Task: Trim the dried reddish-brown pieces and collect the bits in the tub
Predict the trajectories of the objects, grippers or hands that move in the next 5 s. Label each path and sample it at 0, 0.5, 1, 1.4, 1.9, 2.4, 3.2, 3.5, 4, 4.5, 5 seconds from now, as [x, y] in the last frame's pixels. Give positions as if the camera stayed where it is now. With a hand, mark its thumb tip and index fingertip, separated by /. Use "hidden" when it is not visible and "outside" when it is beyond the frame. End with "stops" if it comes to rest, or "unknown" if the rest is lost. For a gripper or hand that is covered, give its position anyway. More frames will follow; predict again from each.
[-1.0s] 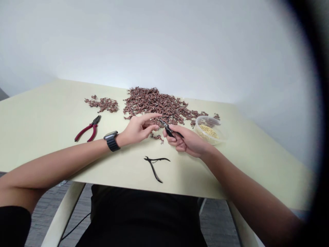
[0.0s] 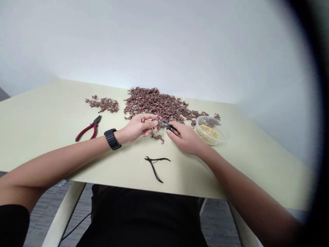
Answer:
right hand: [167, 132]/[170, 133] [169, 128]/[169, 134] [168, 132]/[167, 129] [169, 129]/[167, 137] [167, 132]/[169, 132] [168, 132]/[169, 131] [167, 131]/[169, 133] [169, 132]/[168, 127] [169, 133]/[167, 127] [169, 133]/[168, 126] [169, 133]/[174, 136]

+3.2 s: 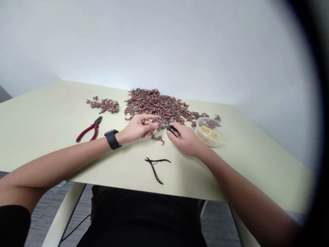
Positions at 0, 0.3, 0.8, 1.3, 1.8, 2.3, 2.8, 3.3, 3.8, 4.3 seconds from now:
left hand: [160, 125]/[161, 119] [159, 125]/[162, 122] [159, 126]/[161, 123] [159, 125]/[161, 123] [161, 127]/[164, 122] [161, 126]/[163, 122] [152, 127]/[150, 123] [154, 130]/[154, 126] [156, 130]/[155, 128] [154, 133]/[157, 129]
right hand: [167, 132]/[170, 134] [169, 133]/[168, 128] [170, 134]/[168, 128] [169, 134]/[168, 127] [169, 134]/[174, 137] [169, 134]/[175, 138] [169, 131]/[171, 135] [167, 135]/[167, 129] [169, 133]/[167, 125] [169, 133]/[168, 124]

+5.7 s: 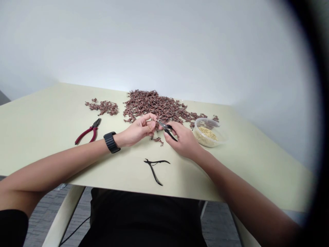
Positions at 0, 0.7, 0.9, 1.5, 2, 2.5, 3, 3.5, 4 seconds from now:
right hand: [165, 134]/[164, 128] [166, 133]/[165, 129] [164, 132]/[162, 136] [165, 133]/[165, 131] [167, 134]/[165, 125] [167, 134]/[165, 126] [166, 134]/[165, 132] stops

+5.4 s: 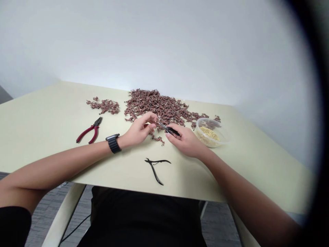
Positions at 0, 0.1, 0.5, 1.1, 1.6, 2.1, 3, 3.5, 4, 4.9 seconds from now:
right hand: [167, 134]/[166, 134] [167, 135]/[166, 134] [167, 135]/[167, 136] [168, 134]/[168, 135] [168, 134]/[168, 138] [167, 135]/[169, 138] [166, 136]/[165, 131] [169, 135]/[168, 126] [169, 135]/[169, 126] [169, 132]/[165, 142]

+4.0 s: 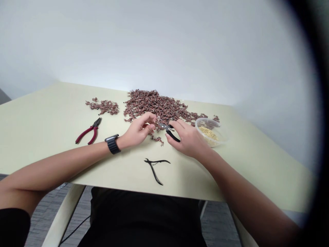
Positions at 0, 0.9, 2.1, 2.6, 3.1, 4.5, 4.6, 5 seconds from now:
black-handled cutting pliers: [169, 128] [166, 134] [165, 128] [166, 134] [168, 127] [164, 132] [164, 135] [166, 126]
left hand: [156, 126]/[156, 123] [149, 124]/[158, 124] [158, 125]/[156, 120] [150, 125]/[158, 122] [158, 123]/[158, 119] [151, 124]/[158, 118] [149, 124]/[157, 122] [156, 125]/[158, 118]
right hand: [168, 135]/[168, 127] [168, 132]/[164, 143] [166, 132]/[164, 136] [167, 129]/[164, 140] [167, 133]/[166, 130] [165, 131]/[161, 138] [165, 130]/[161, 139] [166, 130]/[164, 134]

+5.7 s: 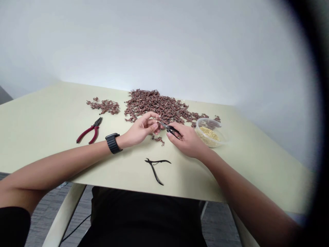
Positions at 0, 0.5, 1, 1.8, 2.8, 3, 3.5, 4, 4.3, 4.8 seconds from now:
black-handled cutting pliers: [169, 128] [167, 135] [169, 128] [167, 132] [169, 128] [169, 129] [167, 135] [169, 128] stops
left hand: [160, 125]/[159, 120] [151, 124]/[161, 123] [159, 125]/[159, 120] [153, 124]/[159, 119] [160, 126]/[160, 121] [160, 126]/[160, 121] [149, 124]/[161, 124] [159, 126]/[160, 122] stops
right hand: [168, 134]/[167, 132] [169, 131]/[165, 142] [168, 135]/[167, 130] [168, 131]/[166, 140] [168, 135]/[167, 133] [168, 134]/[167, 133] [169, 131]/[165, 142] [167, 135]/[166, 131] [167, 134]/[167, 132] [168, 134]/[168, 133]

